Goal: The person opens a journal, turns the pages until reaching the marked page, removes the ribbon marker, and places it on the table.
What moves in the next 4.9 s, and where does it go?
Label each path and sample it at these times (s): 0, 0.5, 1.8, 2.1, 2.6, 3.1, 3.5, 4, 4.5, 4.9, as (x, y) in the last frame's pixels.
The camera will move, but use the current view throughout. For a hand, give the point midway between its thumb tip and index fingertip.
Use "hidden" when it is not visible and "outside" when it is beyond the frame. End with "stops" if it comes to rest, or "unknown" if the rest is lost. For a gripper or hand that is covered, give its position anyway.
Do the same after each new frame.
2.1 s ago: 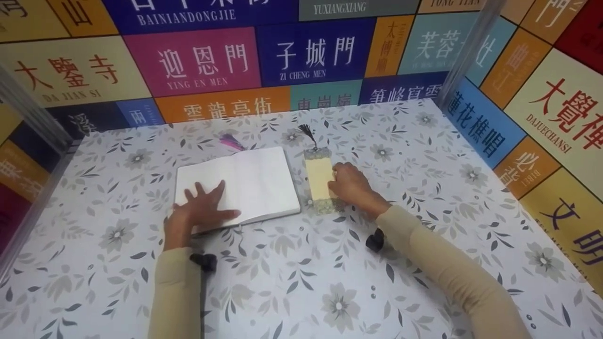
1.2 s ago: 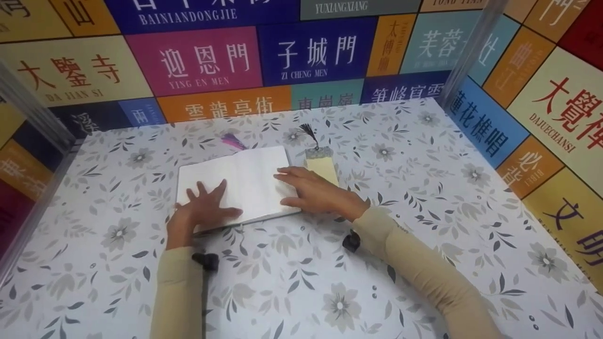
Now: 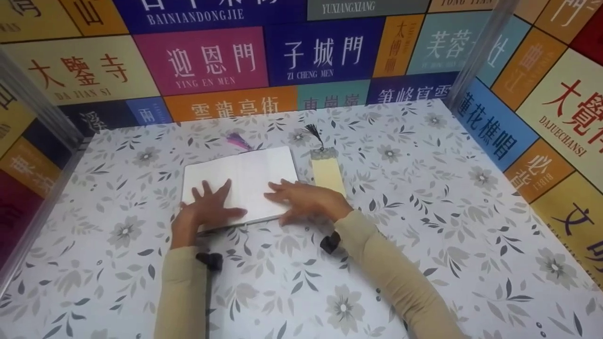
left hand: (243, 190) (243, 190) (243, 189) (243, 190) (243, 189) (240, 191) (232, 196) (212, 205) (197, 207) (176, 185)
right hand: (278, 204) (280, 202) (295, 160) (303, 157) (300, 166) (298, 163) (291, 157) (275, 152) (247, 175) (240, 191)

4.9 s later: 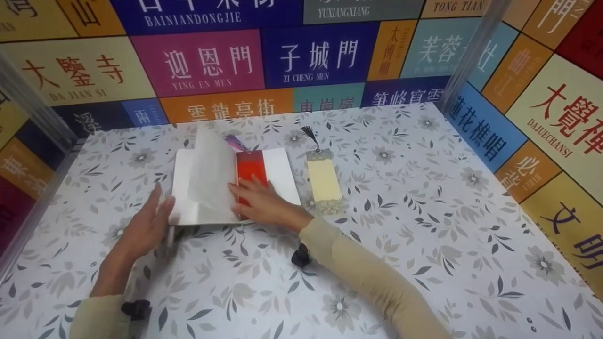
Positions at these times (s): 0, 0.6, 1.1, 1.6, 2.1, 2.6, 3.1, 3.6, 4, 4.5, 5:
red bookmark with pink tassel: (253, 178) (253, 178) (253, 178) (253, 178) (253, 178) (253, 178) (251, 185) (251, 186) (253, 188) (257, 182) (284, 154)
left hand: (172, 186) (199, 183) (224, 196) (234, 200) stops
right hand: (237, 191) (236, 200) (237, 202) (241, 199) (242, 198) (253, 174) (269, 168) (265, 181) (269, 186) (271, 173) (299, 144)

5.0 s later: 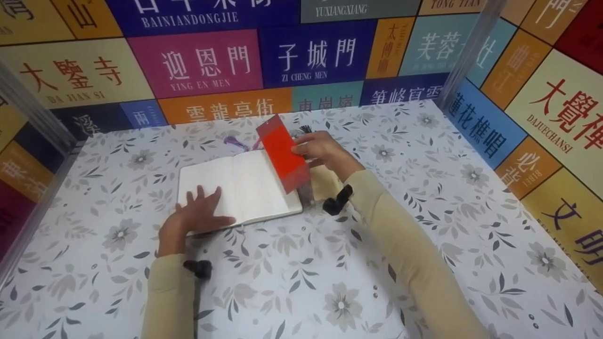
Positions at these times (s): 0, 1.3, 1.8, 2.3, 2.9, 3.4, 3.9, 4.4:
red bookmark with pink tassel: (283, 153) (353, 152) (361, 173) stops
right hand: (298, 144) (370, 142) (378, 163) (378, 169) (357, 160) (322, 170) (287, 185) (277, 201)

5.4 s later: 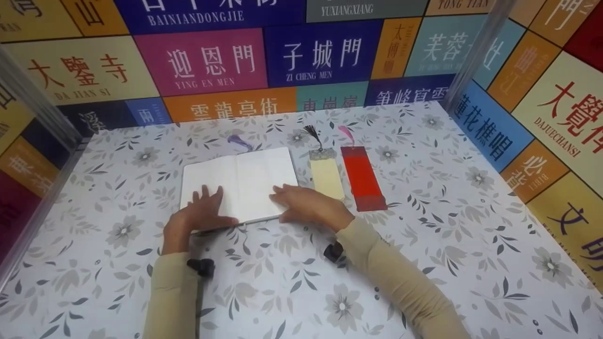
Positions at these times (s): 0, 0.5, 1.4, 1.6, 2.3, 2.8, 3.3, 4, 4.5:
right hand: (281, 204) (283, 203) (290, 179) (295, 167) (299, 168) (297, 166) (288, 159) (265, 151) (249, 166)

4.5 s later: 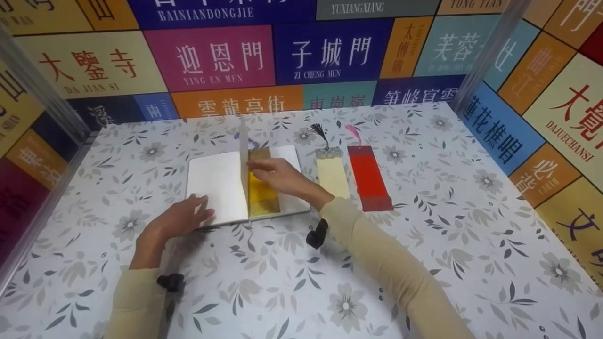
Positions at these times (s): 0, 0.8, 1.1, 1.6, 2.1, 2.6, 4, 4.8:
bright yellow bookmark with purple tassel: (262, 184) (262, 184) (262, 184) (262, 184) (262, 184) (262, 184) (278, 166) (356, 120)
left hand: (217, 198) (183, 167) (196, 164) (229, 190) (245, 195) (247, 196) unknown
right hand: (256, 163) (251, 193) (251, 194) (251, 194) (251, 194) (254, 180) (291, 156) (375, 113)

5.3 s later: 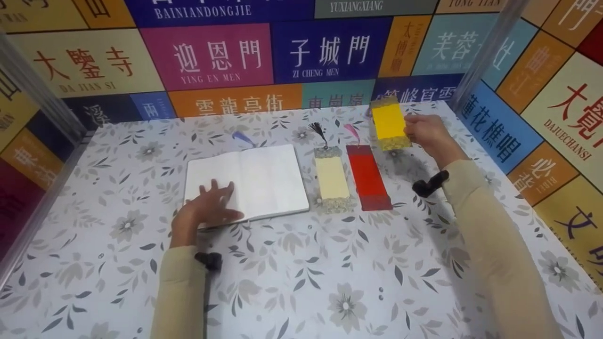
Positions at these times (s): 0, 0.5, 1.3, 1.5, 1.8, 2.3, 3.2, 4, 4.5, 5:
bright yellow bookmark with purple tassel: (390, 124) (399, 156) (400, 174) stops
right hand: (410, 119) (418, 151) (415, 172) (409, 162) (390, 152) (335, 159) (284, 198) (285, 200) (289, 197) (295, 175)

